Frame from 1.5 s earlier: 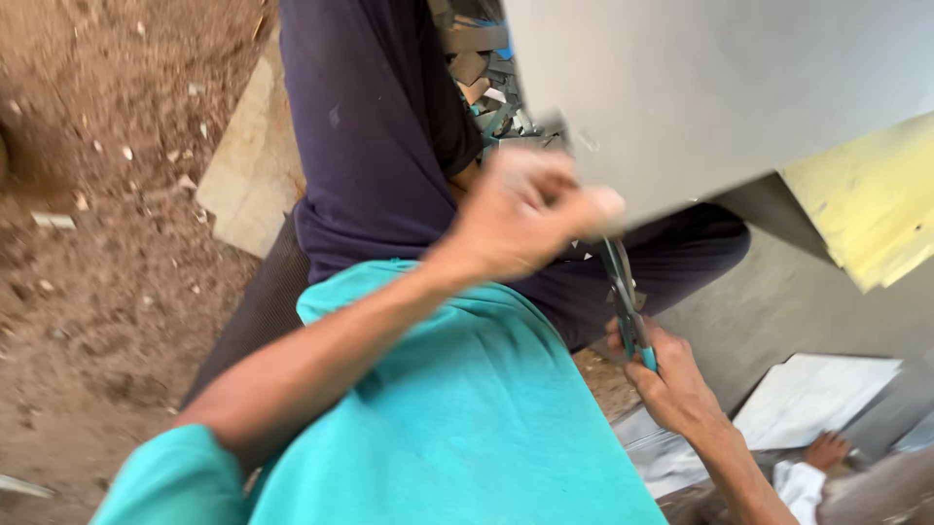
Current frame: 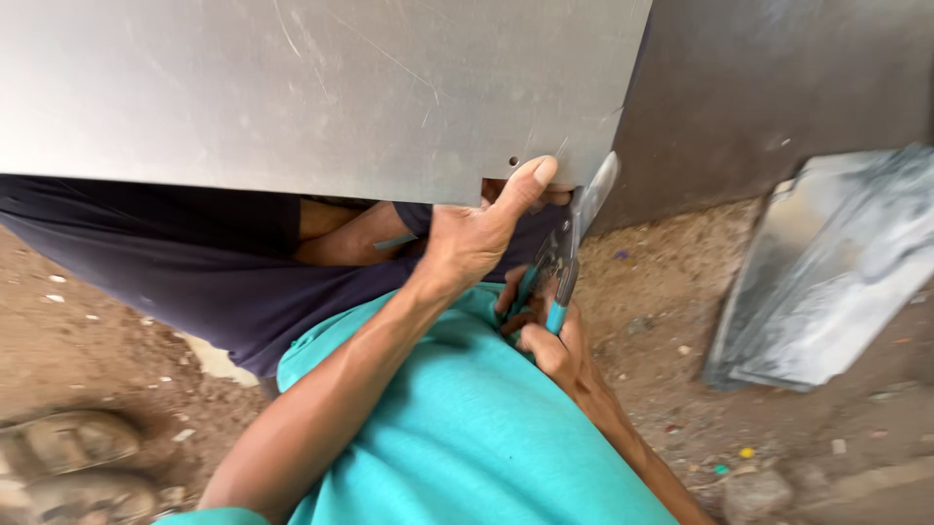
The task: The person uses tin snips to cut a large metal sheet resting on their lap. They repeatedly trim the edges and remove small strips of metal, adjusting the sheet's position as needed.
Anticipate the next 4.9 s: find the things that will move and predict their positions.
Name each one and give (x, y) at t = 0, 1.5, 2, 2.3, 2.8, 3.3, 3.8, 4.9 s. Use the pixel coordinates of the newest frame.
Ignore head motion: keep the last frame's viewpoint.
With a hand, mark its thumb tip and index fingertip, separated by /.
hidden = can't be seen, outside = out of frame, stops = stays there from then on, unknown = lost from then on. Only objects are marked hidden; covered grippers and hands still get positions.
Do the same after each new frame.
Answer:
tin snips with teal handles: (566, 248) (402, 235) (331, 189) (300, 196) (273, 233) (340, 187) (305, 258) (339, 297)
large grey metal sheet with notched corners: (336, 90) (127, 187) (101, 188) (127, 175) (132, 180) (118, 191) (151, 183) (104, 230)
left hand: (541, 170)/(545, 166) (177, 266)/(201, 225) (142, 270)/(179, 249) (159, 249)/(172, 239) (167, 242)/(189, 231) (150, 261)/(165, 243) (178, 247)/(200, 242) (156, 292)/(167, 286)
right hand: (532, 339)/(512, 286) (491, 274)/(457, 256) (432, 212)/(421, 202) (404, 245)/(403, 238) (368, 275)/(365, 271) (440, 217)/(444, 208) (394, 329)/(374, 311) (425, 323)/(423, 313)

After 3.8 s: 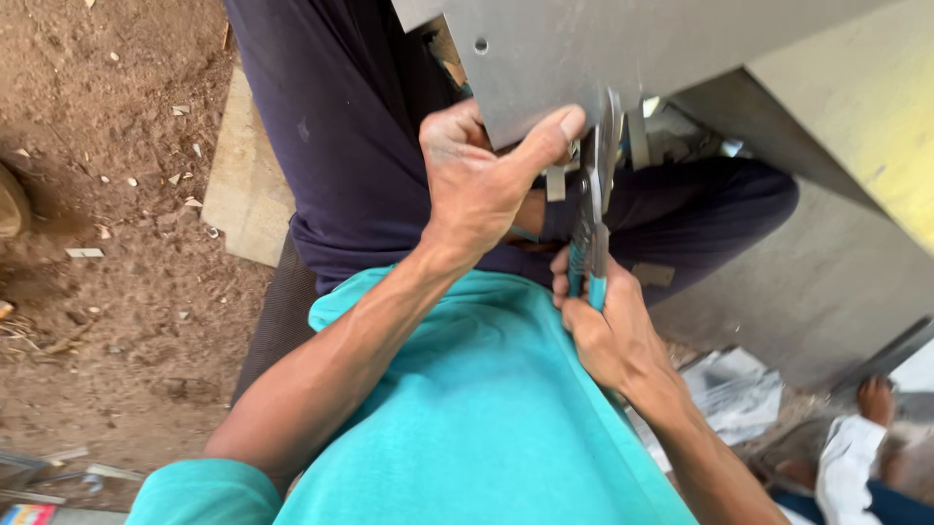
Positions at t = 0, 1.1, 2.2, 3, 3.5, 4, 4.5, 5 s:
tin snips with teal handles: (594, 204) (554, 231) hidden hidden hidden (554, 292) stops
large grey metal sheet with notched corners: (613, 51) (564, 57) outside hidden hidden hidden hidden hidden
large metal sheet with printed lettering and round dent: (861, 102) (861, 102) (861, 102) (861, 102) outside outside outside outside
small dark notched metal marking gauge: (654, 274) (654, 274) (654, 274) (654, 274) (654, 274) (654, 274) (654, 274) (750, 261)
left hand: (563, 118)/(557, 124) (531, 145)/(517, 141) outside unknown
right hand: (572, 307)/(557, 279) (574, 315)/(568, 304) (684, 248)/(678, 251) outside (857, 184)/(907, 160) (853, 274)/(910, 261) (799, 271)/(818, 255) (708, 286)/(709, 276)

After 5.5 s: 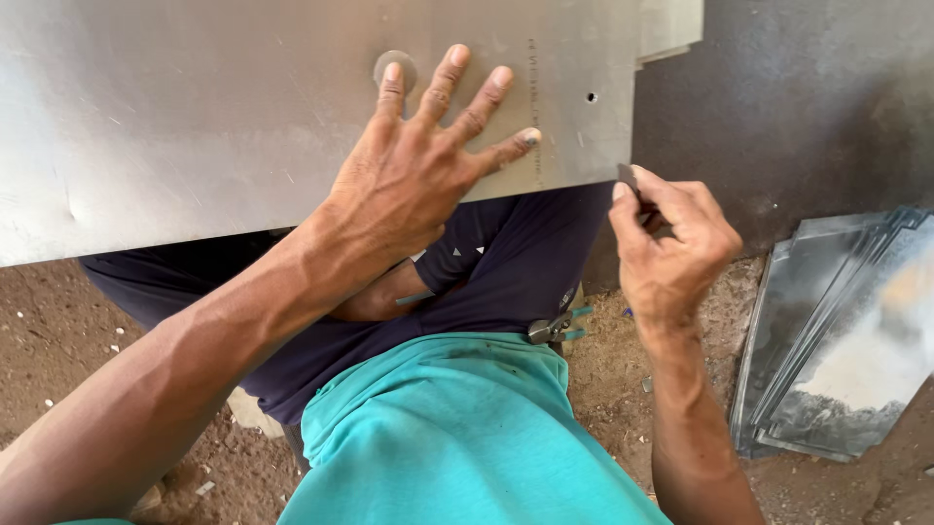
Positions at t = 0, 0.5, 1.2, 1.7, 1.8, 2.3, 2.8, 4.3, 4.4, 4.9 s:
tin snips with teal handles: (552, 330) (552, 330) (552, 330) (552, 330) (552, 330) (552, 330) (555, 308) (348, 291) (361, 278) (495, 261)
large metal sheet with printed lettering and round dent: (306, 109) (313, 112) (318, 141) (322, 144) (333, 145) (328, 152) (367, 142) (252, 221) (255, 229) (292, 186)
small dark notched metal marking gauge: (629, 179) (613, 188) (593, 199) (567, 206) (582, 210) (653, 228) (574, 191) stops
left hand: (443, 180)/(532, 136) (457, 208)/(532, 129) (462, 198)/(537, 145) (466, 201)/(538, 144) (485, 200)/(546, 139) (472, 213)/(542, 158) (510, 155)/(515, 150) (161, 376)/(176, 354) (158, 381)/(179, 346) (404, 198)/(419, 194)
right hand: (619, 192)/(631, 173) (503, 189)/(519, 173) (576, 206)/(587, 190) (550, 225)/(559, 210) (513, 231)/(519, 220) (607, 210)/(614, 198) (571, 330)/(576, 283) (400, 325)/(401, 323) (420, 311)/(417, 313) (468, 353)/(453, 307)

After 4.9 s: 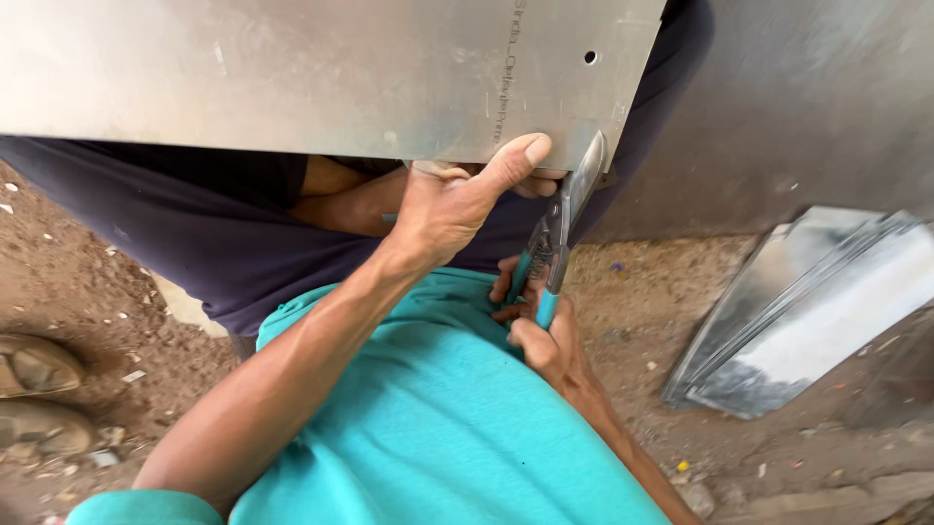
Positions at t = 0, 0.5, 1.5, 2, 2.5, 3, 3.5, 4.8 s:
tin snips with teal handles: (559, 233) (592, 217) (626, 167) (659, 217) (744, 211) (736, 146) (683, 180) (244, 237)
large metal sheet with printed lettering and round dent: (328, 76) (392, 67) (386, 50) (359, 2) outside outside outside (250, 51)
left hand: (529, 146)/(536, 142) (569, 141)/(571, 137) (569, 178)/(565, 186) (706, 108)/(682, 81) (622, 108)/(614, 102) (726, 73)/(698, 88) (721, 55)/(694, 77) (325, 202)/(312, 154)
right hand: (520, 329)/(503, 273) (545, 310)/(527, 273) (558, 263)/(548, 256) (621, 296)/(616, 295) (641, 289)/(630, 254) (622, 242)/(603, 205) (595, 263)/(578, 238) (483, 237)/(483, 227)

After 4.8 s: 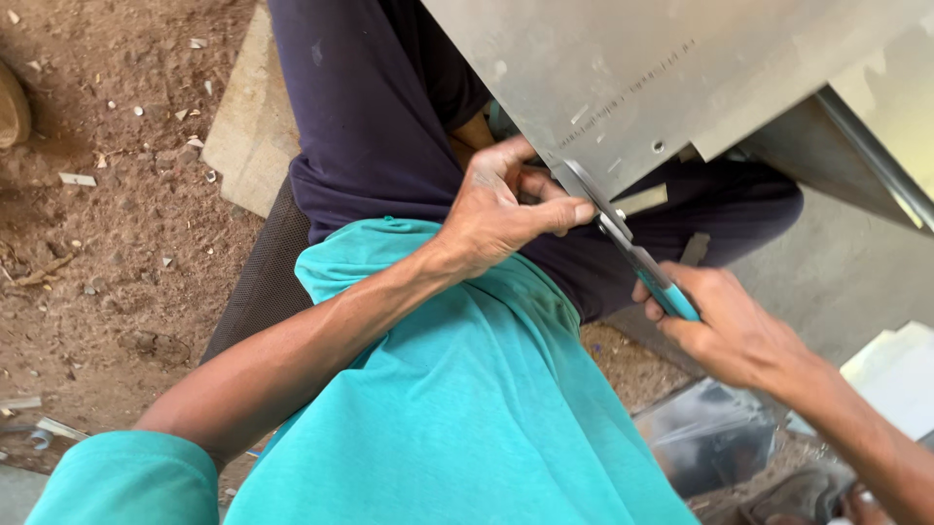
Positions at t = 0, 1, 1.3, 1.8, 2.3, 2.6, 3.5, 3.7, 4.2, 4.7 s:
tin snips with teal handles: (625, 241) (715, 322) (723, 326) (705, 309) (717, 302) (732, 295) (760, 339) (720, 290) (644, 274) (604, 219)
large metal sheet with printed lettering and round dent: (642, 66) (743, 121) (754, 123) (716, 114) (714, 133) (688, 94) (694, 111) (671, 104) (584, 49) (550, 70)
left hand: (580, 210)/(580, 159) (809, 279)/(799, 269) (795, 238)/(775, 228) (728, 195)/(717, 190) (740, 207)/(730, 200) (786, 227)/(776, 215) (797, 269)/(780, 248) (670, 266)/(684, 190) (488, 80)/(491, 71) (527, 126)/(533, 125)
right hand: (655, 314)/(647, 302) (644, 374)/(640, 352) (653, 369)/(646, 350) (670, 387)/(658, 348) (706, 376)/(696, 366) (654, 353)/(654, 311) (680, 368)/(675, 354) (668, 345)/(666, 337) (628, 336)/(612, 320) (620, 306)/(597, 276)

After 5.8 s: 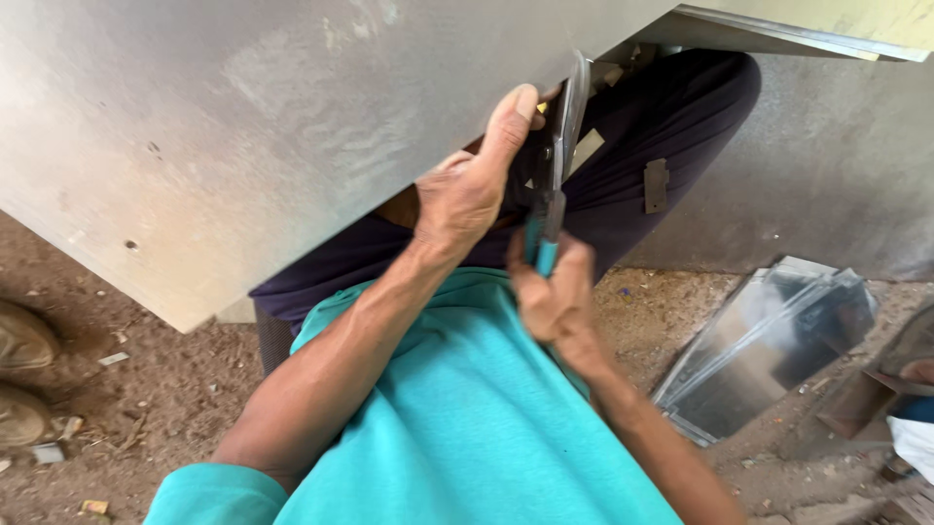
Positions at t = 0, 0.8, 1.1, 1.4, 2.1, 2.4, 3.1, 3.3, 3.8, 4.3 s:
tin snips with teal handles: (559, 168) (551, 273) stops
large metal sheet with printed lettering and round dent: (292, 117) (262, 64) (198, 69) (285, 78) (527, 50) (479, 19) (522, 16) (523, 23) (483, 135) (483, 135)
small dark notched metal marking gauge: (657, 185) (657, 185) (657, 185) (648, 175) (694, 134) (732, 108) (786, 119) (714, 161) (545, 261) (545, 261)
left hand: (516, 111)/(522, 106) (194, 145)/(104, 126) (5, 174)/outside (208, 195)/(189, 209) (555, 156)/(539, 189) (555, 157)/(547, 160) (580, 158)/(563, 196) (570, 152)/(549, 189) outside/(563, 495) (527, 487)/(556, 464)
right hand: (531, 260)/(525, 257) (455, 205)/(456, 178) (512, 178)/(503, 144) (618, 166)/(650, 152) (696, 154)/(702, 143) (735, 141)/(700, 143) (737, 131)/(751, 118) (602, 256)/(592, 249) (576, 242)/(583, 225) (550, 328)/(567, 280)

